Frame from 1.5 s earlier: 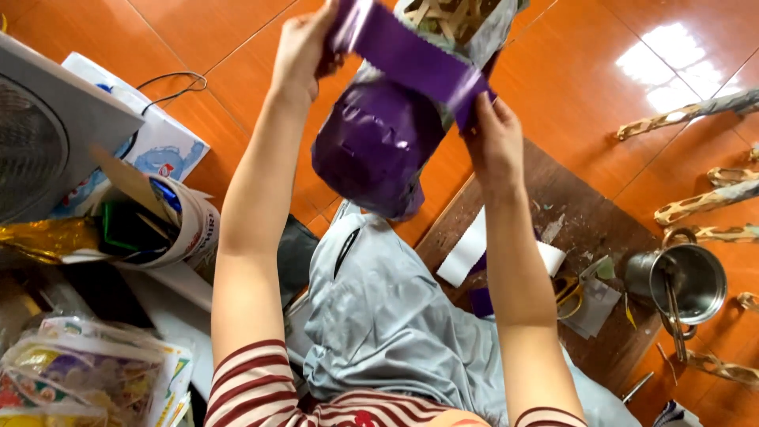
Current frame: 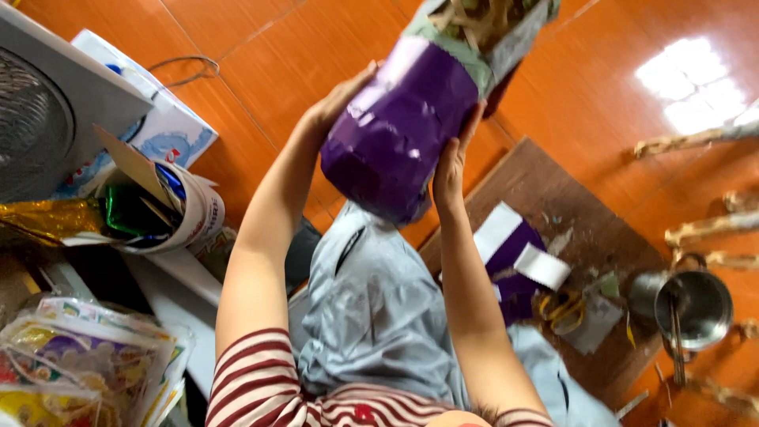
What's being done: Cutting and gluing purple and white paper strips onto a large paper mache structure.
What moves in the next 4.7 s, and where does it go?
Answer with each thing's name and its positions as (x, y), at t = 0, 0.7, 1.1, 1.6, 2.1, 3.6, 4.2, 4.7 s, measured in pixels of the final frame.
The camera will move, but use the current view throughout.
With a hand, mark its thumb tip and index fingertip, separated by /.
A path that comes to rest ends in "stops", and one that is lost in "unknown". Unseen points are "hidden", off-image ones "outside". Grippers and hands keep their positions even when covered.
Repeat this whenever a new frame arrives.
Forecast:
purple paper strip with white backing: (495, 231) (544, 260) (561, 267) (558, 278) (522, 254) (512, 248) (523, 247) (525, 261)
thin wooden glue stick: (675, 326) (675, 326) (704, 339) (696, 340) (587, 311) (510, 232) (508, 221) (664, 316)
left hand: (369, 61)/(387, 66) (466, 262)/(458, 242) (465, 272)/(459, 253) (466, 268)/(460, 263) (459, 256)/(463, 256) (452, 258)/(457, 260) (454, 254)/(453, 250) (455, 263)/(466, 257)
right hand: (454, 134)/(480, 100) (493, 283)/(496, 270) (679, 363)/(694, 357) (672, 359)/(684, 360) (566, 324)/(568, 314) (508, 272)/(511, 249) (504, 260)/(506, 239) (652, 320)/(653, 312)

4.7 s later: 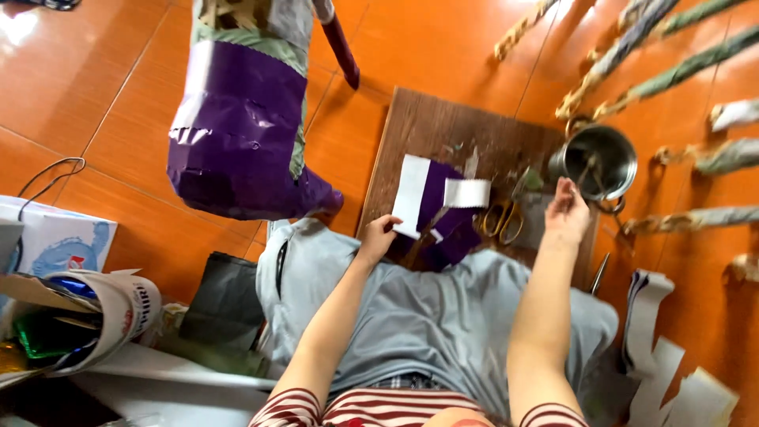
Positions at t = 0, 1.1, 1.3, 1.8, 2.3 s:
purple paper strip with white backing: (410, 193) (292, 18) (251, 9) (255, 33) (250, 35)
thin wooden glue stick: (582, 176) (591, 151) stops
left hand: (395, 229)/(401, 219) (226, 4)/outside outside/(185, 13) (200, 36)/(216, 49) (180, 27)/(203, 7)
right hand: (573, 184)/(571, 178) (372, 45)/(364, 50) (335, 37)/(328, 45) (307, 47)/(307, 60) (302, 58)/(308, 23)

